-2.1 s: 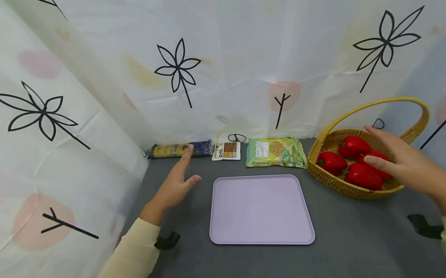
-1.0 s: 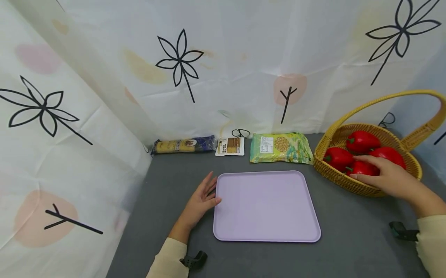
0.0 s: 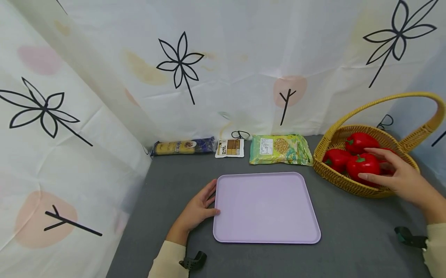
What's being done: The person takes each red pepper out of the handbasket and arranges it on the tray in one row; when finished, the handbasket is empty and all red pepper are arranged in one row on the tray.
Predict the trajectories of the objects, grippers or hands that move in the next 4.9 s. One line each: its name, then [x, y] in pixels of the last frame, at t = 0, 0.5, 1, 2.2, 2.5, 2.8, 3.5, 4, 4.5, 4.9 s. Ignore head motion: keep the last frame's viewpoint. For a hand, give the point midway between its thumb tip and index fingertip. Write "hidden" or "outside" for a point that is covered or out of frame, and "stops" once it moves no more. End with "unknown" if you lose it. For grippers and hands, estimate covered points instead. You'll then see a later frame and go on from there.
red bell pepper: [363, 168] [361, 165] [353, 162] [270, 184] [256, 184] [246, 182] [231, 178] [226, 175] stops
right hand: [364, 162] [362, 161] [354, 159] [270, 184] [257, 183] [245, 181] [230, 178] [224, 175] [223, 175] [225, 171]

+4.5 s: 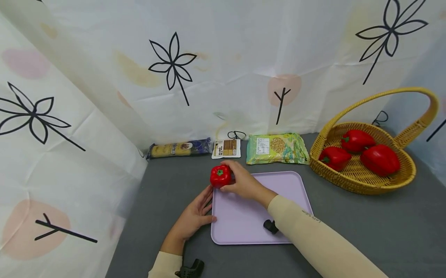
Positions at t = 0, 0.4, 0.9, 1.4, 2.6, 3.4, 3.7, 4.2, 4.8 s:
red bell pepper: [335, 158] [335, 158] [335, 158] [335, 158] [335, 158] [335, 158] [334, 157] [335, 157] [342, 147]
right hand: [220, 176] [221, 173] [238, 162] [274, 157] [353, 137] [335, 148] [332, 156] [337, 153] [346, 143]

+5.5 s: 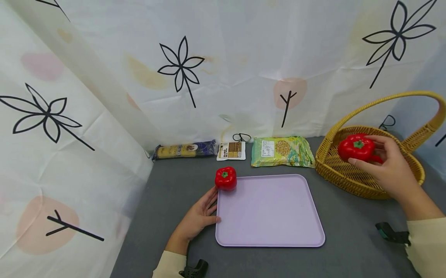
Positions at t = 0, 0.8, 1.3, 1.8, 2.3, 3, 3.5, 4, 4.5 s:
red bell pepper: [356, 148] [324, 162] [297, 174] [278, 183] [265, 187] [250, 179] stops
right hand: [361, 148] [327, 163] [298, 174] [278, 183] [265, 188] [250, 178] [248, 175] [248, 174] [259, 163]

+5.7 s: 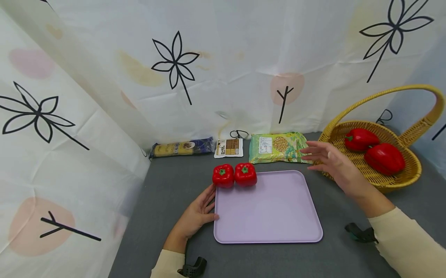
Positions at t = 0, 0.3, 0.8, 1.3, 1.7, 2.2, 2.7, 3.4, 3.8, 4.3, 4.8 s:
red bell pepper: [385, 158] [385, 158] [385, 158] [385, 158] [385, 158] [375, 159] [370, 161] [372, 155] [373, 148] [367, 147] [353, 152]
right hand: [316, 149] [338, 143] [377, 132] [406, 127] [407, 129] [378, 141] [369, 154] [378, 151] [377, 147] [371, 145] [355, 150]

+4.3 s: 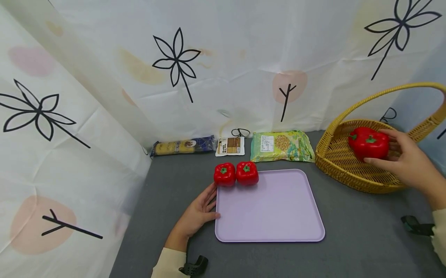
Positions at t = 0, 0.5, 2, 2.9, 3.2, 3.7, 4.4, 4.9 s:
red bell pepper: [371, 146] [357, 150] [289, 176] [274, 172] [272, 171] stops
right hand: [375, 144] [358, 149] [290, 176] [275, 171] [273, 170] [272, 170] [272, 170] [283, 162]

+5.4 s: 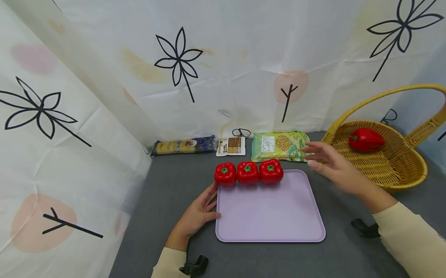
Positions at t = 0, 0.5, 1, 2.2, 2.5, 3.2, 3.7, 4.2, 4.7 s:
red bell pepper: [367, 141] [367, 141] [367, 141] [367, 141] [367, 141] [354, 141] [352, 144] [356, 143] [358, 141]
right hand: [308, 155] [336, 146] [356, 135] [390, 117] [383, 122] [359, 140] [348, 143] [355, 143] [359, 139]

